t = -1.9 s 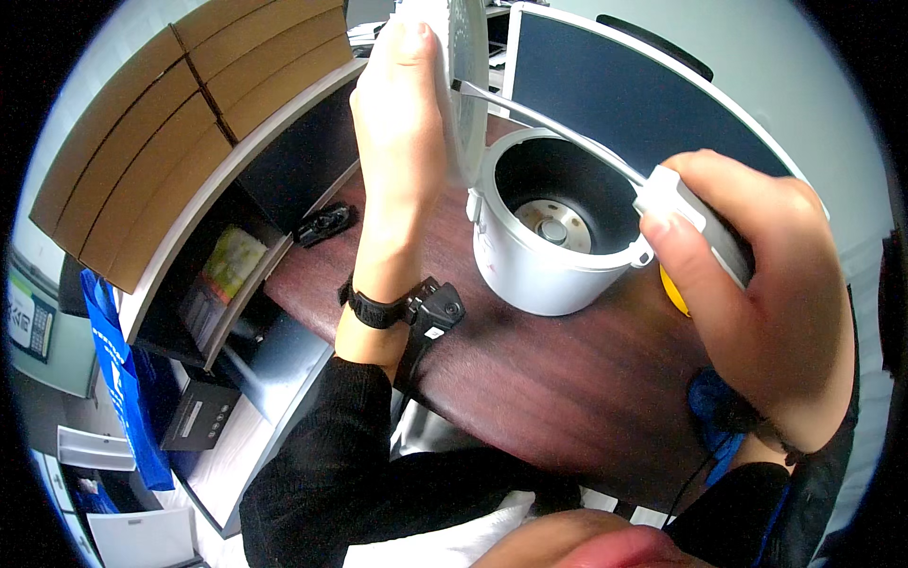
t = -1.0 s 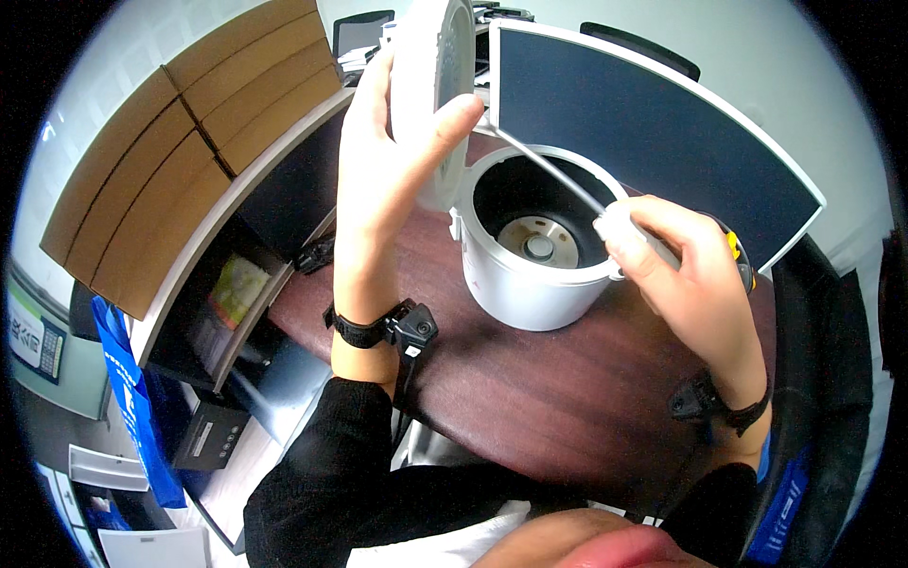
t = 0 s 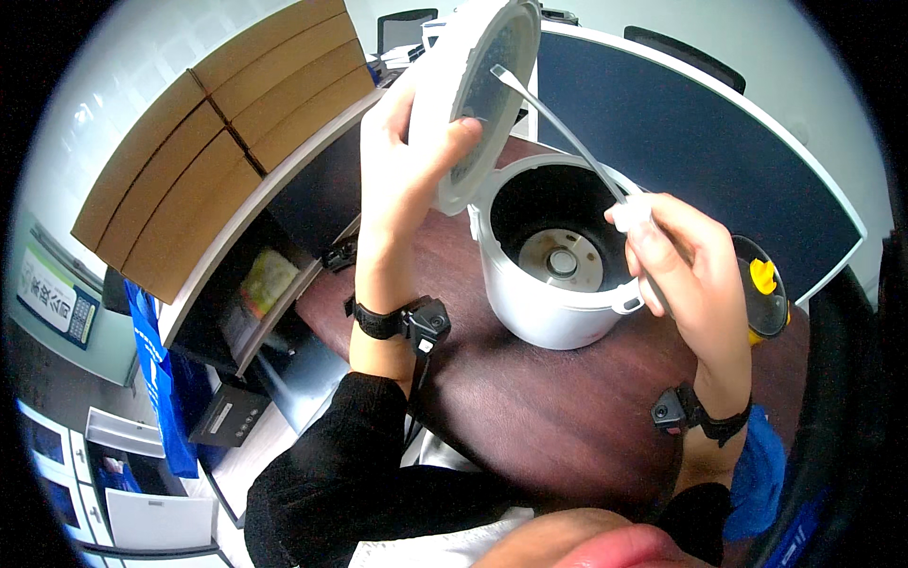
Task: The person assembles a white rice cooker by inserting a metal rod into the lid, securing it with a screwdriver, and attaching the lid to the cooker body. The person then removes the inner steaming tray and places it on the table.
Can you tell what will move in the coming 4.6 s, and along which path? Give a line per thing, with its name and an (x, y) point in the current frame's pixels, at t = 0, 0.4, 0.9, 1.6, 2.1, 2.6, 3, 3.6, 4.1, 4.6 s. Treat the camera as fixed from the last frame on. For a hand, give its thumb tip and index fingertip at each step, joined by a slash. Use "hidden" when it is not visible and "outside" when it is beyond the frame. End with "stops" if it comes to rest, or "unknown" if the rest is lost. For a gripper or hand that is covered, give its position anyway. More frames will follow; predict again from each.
flathead screwdriver with grey-white handle: (624, 206) (617, 196) (624, 191) (704, 167) (737, 163) (667, 163) (658, 172) (668, 147) (697, 134) (714, 137)
white rice cooker lid: (480, 97) (463, 94) (463, 90) (477, 94) (489, 98) (475, 79) (468, 81) (467, 85) (483, 87) (501, 93)
left hand: (474, 125)/(455, 61) (476, 124)/(456, 56) (484, 125)/(457, 49) (501, 149)/(476, 60) (519, 151)/(489, 65) (494, 133)/(464, 54) (483, 132)/(454, 51) (482, 122)/(464, 57) (501, 150)/(476, 59) (503, 159)/(486, 63)
right hand: (628, 226)/(612, 230) (618, 217)/(605, 217) (627, 212)/(611, 210) (724, 166)/(712, 182) (758, 168)/(758, 166) (668, 169)/(688, 222) (649, 191)/(674, 204) (663, 176)/(677, 158) (694, 182)/(699, 142) (708, 178)/(716, 144)

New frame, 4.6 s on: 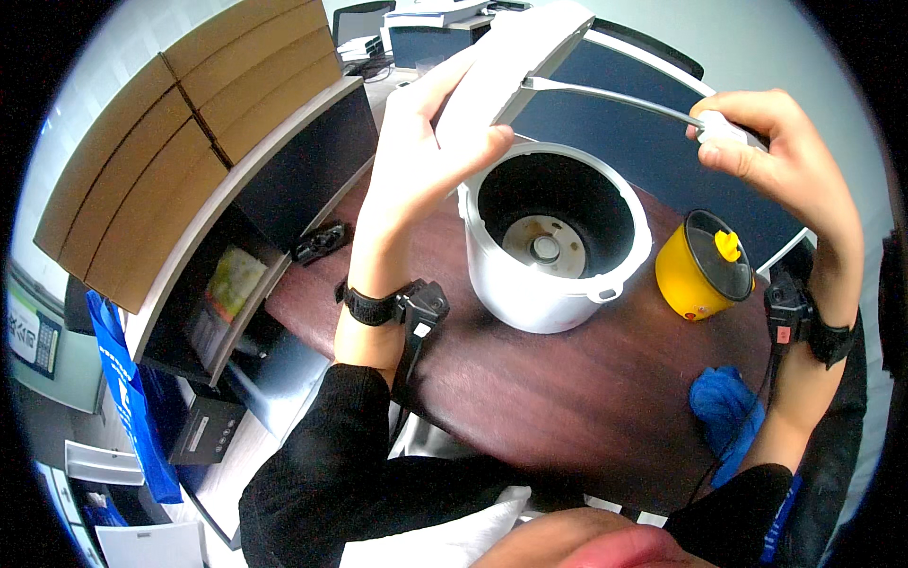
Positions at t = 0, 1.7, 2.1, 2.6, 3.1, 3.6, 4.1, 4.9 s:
flathead screwdriver with grey-white handle: (701, 124) (752, 147) (753, 154) (744, 277) (715, 302) (718, 304) (710, 307) (702, 266)
white rice cooker lid: (511, 74) (577, 120) (584, 131) (596, 143) (598, 169) stops
left hand: (515, 135)/(492, 46) (572, 185)/(566, 95) (575, 194)/(577, 104) (577, 201)/(585, 115) (593, 222)/(610, 128) (587, 217)/(606, 124) (585, 210)/(607, 123) (575, 227)/(603, 154)
right hand: (697, 158)/(700, 130) (762, 154)/(771, 149) (749, 173)/(755, 160) (748, 292)/(748, 287) (726, 306)/(713, 346) (714, 316)/(716, 342) (718, 311)/(704, 357) (716, 264)/(712, 302)

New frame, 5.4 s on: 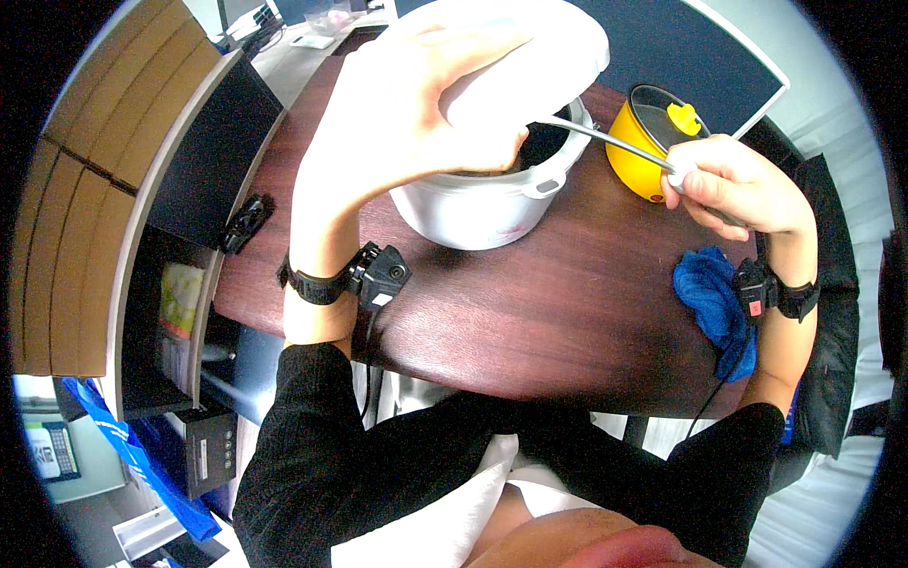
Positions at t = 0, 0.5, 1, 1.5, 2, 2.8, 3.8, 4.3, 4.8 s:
flathead screwdriver with grey-white handle: (668, 168) (693, 161) (701, 175) (696, 198) (670, 226) (664, 202) (610, 204) (627, 218) (644, 218)
white rice cooker lid: (514, 65) (500, 59) (502, 61) (501, 70) (518, 64) (511, 49) (512, 63) (510, 76) (526, 93)
left hand: (509, 134)/(529, 40) (501, 119)/(502, 11) (504, 127)/(521, 27) (507, 134)/(512, 26) (515, 130)/(540, 36) (496, 116)/(502, 13) (494, 131)/(500, 28) (512, 146)/(520, 65) (535, 163)/(544, 87)
right hand: (676, 175)/(684, 208) (692, 176)/(724, 181) (706, 202)/(716, 179) (691, 227)/(710, 189) (671, 233)/(680, 277) (670, 199)/(664, 243) (619, 216)/(600, 245) (633, 221)/(629, 258) (649, 225)/(652, 260)

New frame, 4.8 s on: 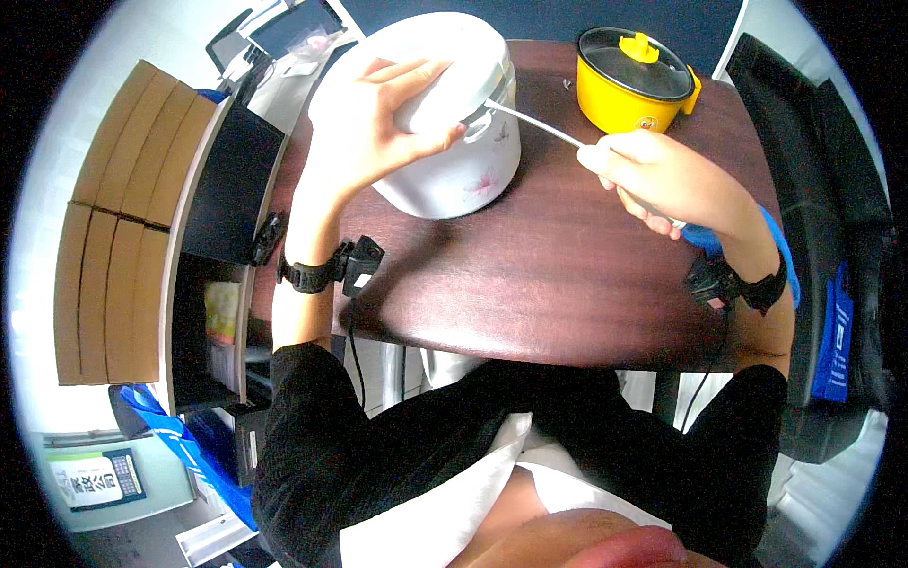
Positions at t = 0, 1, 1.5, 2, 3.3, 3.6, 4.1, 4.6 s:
flathead screwdriver with grey-white handle: (582, 146) (582, 146) (573, 146) (586, 171) (586, 149) (576, 146) (575, 144) (578, 154)
white rice cooker lid: (426, 71) (422, 73) (420, 76) (427, 75) (433, 81) (410, 84) stops
left hand: (456, 127)/(443, 60) (449, 127)/(441, 59) (450, 128)/(443, 62) (451, 133)/(446, 67) (427, 90)/(416, 37) (448, 49)/(409, 56) (455, 56)/(409, 57) (470, 47)/(418, 50)
right hand: (582, 150)/(611, 190) (578, 175)/(600, 164) (575, 156)/(615, 197) (590, 155)/(593, 197) (578, 155)/(597, 176) (575, 160)/(600, 173) (574, 165)/(594, 167) (574, 156)/(614, 192)

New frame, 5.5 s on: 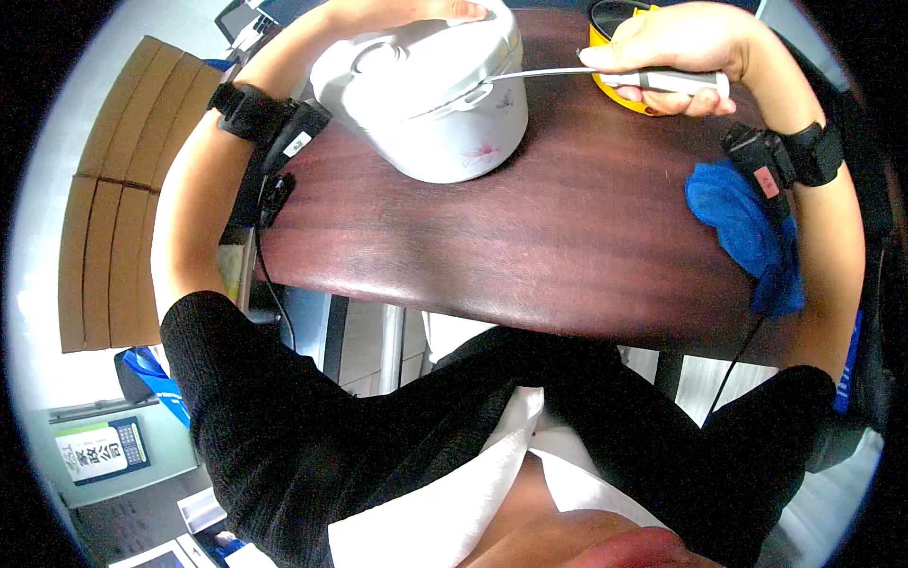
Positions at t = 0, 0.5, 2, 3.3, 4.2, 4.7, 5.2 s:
flathead screwdriver with grey-white handle: (603, 72) (620, 86) (549, 107) (555, 82) (537, 104) (529, 109) (535, 95)
white rice cooker lid: (418, 57) (419, 55) (402, 49) (420, 66) stops
left hand: (485, 10)/(440, 17) (458, 11)/(430, 4) outside (446, 14)/(428, 17) (442, 13)/(424, 11) (445, 15)/(417, 13) (444, 8)/(416, 10)
right hand: (579, 57)/(648, 97) (617, 73)/(650, 120) (552, 116)/(571, 149) (557, 82)/(634, 96) (535, 111)/(597, 126) (533, 110)/(617, 135) (540, 97)/(628, 119)

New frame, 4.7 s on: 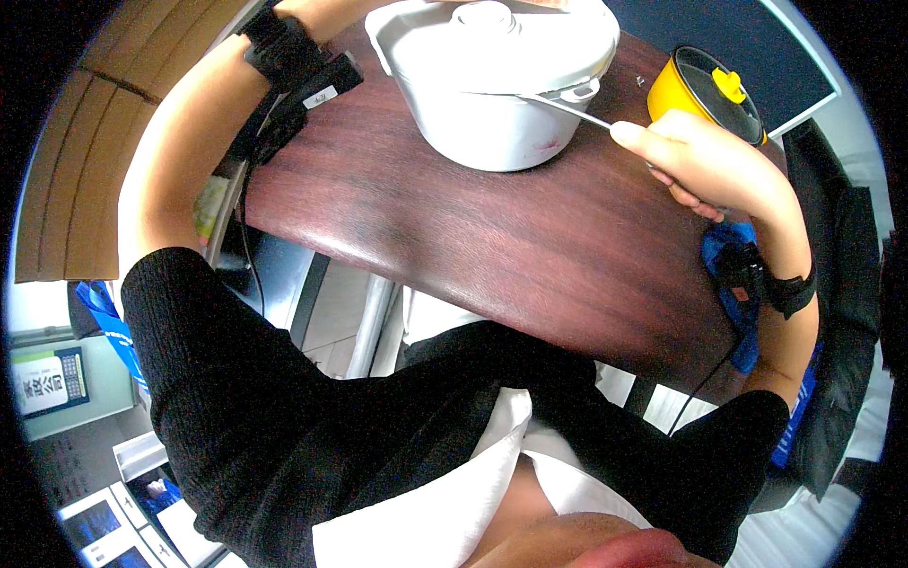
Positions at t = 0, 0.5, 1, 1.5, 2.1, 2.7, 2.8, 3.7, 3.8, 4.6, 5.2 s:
flathead screwdriver with grey-white handle: (609, 126) (619, 116) (603, 131) (600, 123) (606, 114) (577, 60) (577, 56) (560, 42) (556, 40) outside (679, 57)
white rice cooker lid: (497, 40) (494, 35) (496, 37) (495, 39) (492, 37) (447, 12) (443, 9) outside outside outside outside
left hand: (551, 0)/outside outside outside outside outside outside outside outside outside outside outside
right hand: (614, 130)/(681, 183) (626, 120)/(696, 173) (604, 133)/(649, 181) (601, 123)/(658, 172) (607, 117)/(679, 165) (590, 62)/(688, 133) (590, 59)/(685, 129) (578, 88)/(548, 50) (578, 87)/(550, 48) outside (689, 59)/(677, 72)

